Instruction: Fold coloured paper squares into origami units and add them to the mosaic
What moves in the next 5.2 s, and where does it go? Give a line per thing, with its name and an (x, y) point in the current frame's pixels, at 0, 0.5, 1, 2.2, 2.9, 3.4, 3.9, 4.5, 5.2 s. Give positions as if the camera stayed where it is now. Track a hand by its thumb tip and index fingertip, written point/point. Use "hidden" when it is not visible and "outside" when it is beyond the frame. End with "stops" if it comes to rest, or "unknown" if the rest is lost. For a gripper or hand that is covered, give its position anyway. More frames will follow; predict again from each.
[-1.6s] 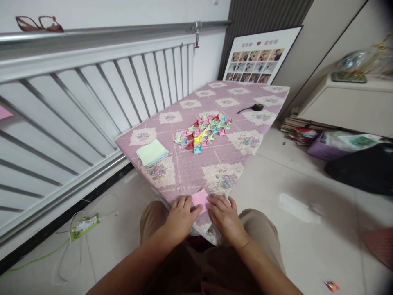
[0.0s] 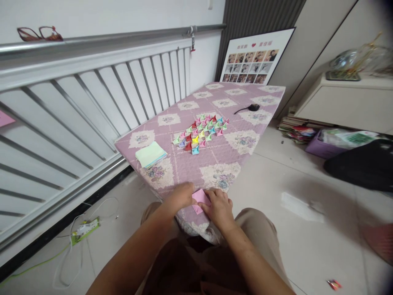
pink paper square: (199, 200) (199, 201) (196, 199) (195, 203) (196, 203) (194, 201) (194, 202) (194, 201) (188, 196)
left hand: (195, 203)/(194, 193) (193, 200)/(194, 199) (193, 197)/(192, 197) (189, 206)/(187, 209) (190, 203)/(186, 206) (187, 205)/(182, 206) (190, 208)/(195, 204) (192, 205)/(195, 205) (190, 199)/(189, 188)
right hand: (202, 201)/(205, 192) (202, 200)/(204, 189) (200, 197)/(200, 200) (202, 204)/(205, 207) (204, 203)/(203, 201) (193, 217)/(191, 205) (197, 211)/(194, 200) (197, 205)/(194, 200) (194, 198)/(194, 199)

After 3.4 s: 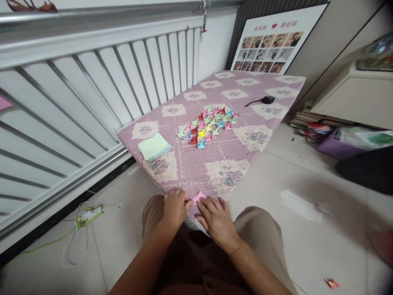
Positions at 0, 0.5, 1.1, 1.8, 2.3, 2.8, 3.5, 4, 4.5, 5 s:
pink paper square: (199, 198) (199, 199) (199, 198) (194, 193) (201, 195) (205, 193) (204, 195) (205, 196) (210, 194) (210, 192)
left hand: (191, 201)/(187, 202) (195, 205)/(200, 201) (197, 202)/(200, 202) (196, 196)/(195, 185) (199, 199)/(196, 182) (202, 201)/(193, 192) (195, 200)/(197, 197) (199, 202)/(203, 193) (201, 198)/(204, 196) (203, 194)/(203, 193)
right hand: (198, 214)/(197, 202) (202, 209)/(199, 197) (203, 202)/(199, 197) (201, 196)/(200, 196) (206, 196)/(203, 195) (208, 196)/(205, 194) (204, 198)/(200, 194) (204, 197)/(204, 200) (207, 196)/(203, 191) (209, 193)/(204, 190)

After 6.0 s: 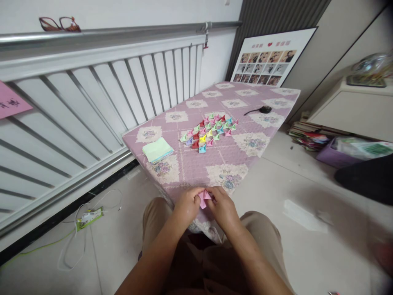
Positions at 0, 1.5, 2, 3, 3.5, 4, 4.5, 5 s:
pink paper square: (204, 198) (199, 202) (199, 200) (199, 203) (200, 208) (203, 213) (204, 205) (202, 201)
left hand: (197, 196)/(207, 189) (198, 202)/(203, 189) (200, 199)/(196, 184) (197, 202)/(194, 186) (198, 204)/(195, 188) (199, 206)/(199, 191) (201, 211)/(204, 213) (188, 203)/(191, 198)
right hand: (211, 199)/(204, 190) (205, 202)/(197, 192) (206, 202)/(197, 192) (207, 199)/(203, 194) (204, 204)/(201, 200) (203, 204)/(202, 204) (207, 195)/(209, 203) (202, 191)/(204, 197)

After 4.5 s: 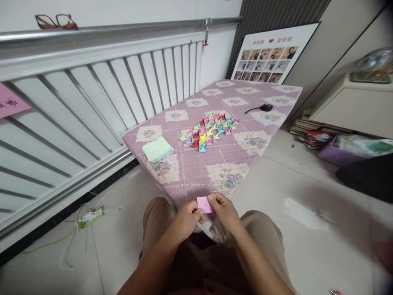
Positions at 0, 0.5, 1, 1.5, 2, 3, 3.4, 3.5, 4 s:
left hand: (202, 211)/(204, 213) (188, 203)/(192, 198) (193, 205)/(202, 201) (197, 206)/(203, 203) (197, 202)/(197, 205) (201, 203)/(204, 201) (201, 203)/(205, 199) (201, 206)/(206, 200) (200, 208)/(206, 201)
right hand: (208, 195)/(209, 203) (203, 191)/(204, 197) (204, 193)/(204, 195) (207, 210)/(205, 202) (209, 202)/(209, 204) (209, 197)/(210, 201) (207, 209)/(204, 199) (204, 214)/(203, 201) (206, 207)/(203, 200)

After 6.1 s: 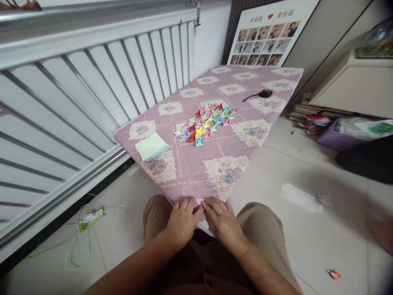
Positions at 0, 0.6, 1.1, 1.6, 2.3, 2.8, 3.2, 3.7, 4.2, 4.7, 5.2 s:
pink paper square: (199, 202) (200, 202) (202, 204) (203, 208) (207, 227) (207, 227) (206, 224) (203, 212) (202, 212) (201, 211) (200, 203)
left hand: (196, 216)/(203, 206) (193, 215)/(203, 206) (198, 202)/(203, 202) (200, 207)/(202, 208) (200, 225)/(198, 224) (202, 226)/(202, 223) (205, 223)/(201, 225) (206, 218)/(204, 210) (203, 216)/(200, 221) (199, 214)/(196, 220) (192, 210)/(194, 201)
right hand: (210, 212)/(202, 203) (206, 201)/(204, 199) (208, 204)/(208, 204) (206, 210)/(204, 212) (208, 240)/(204, 231) (209, 232)/(209, 234) (207, 226)/(210, 229) (206, 214)/(212, 217) (204, 212)/(204, 208) (203, 205)/(205, 210) (201, 197)/(202, 199)

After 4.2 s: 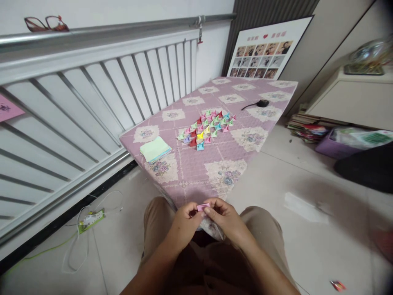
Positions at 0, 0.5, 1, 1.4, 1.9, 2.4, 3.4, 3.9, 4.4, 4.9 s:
pink paper square: (203, 208) (202, 208) (200, 201) stops
left hand: (203, 212)/(201, 217) (200, 211)/(196, 216) (193, 208)/(195, 200) (205, 220)/(206, 205) (204, 213)/(205, 206) (199, 197)/(199, 199) (197, 204)/(199, 204) (198, 210)/(204, 202) (200, 199)/(198, 198) (199, 201)/(199, 198)
right hand: (205, 206)/(204, 205) (204, 201)/(205, 207) (202, 195)/(202, 198) (202, 195)/(201, 197) (205, 197)/(202, 196) (206, 199)/(203, 197) (210, 208)/(202, 203) (207, 204)/(204, 202) (206, 200)/(207, 201) (205, 201)/(204, 198)

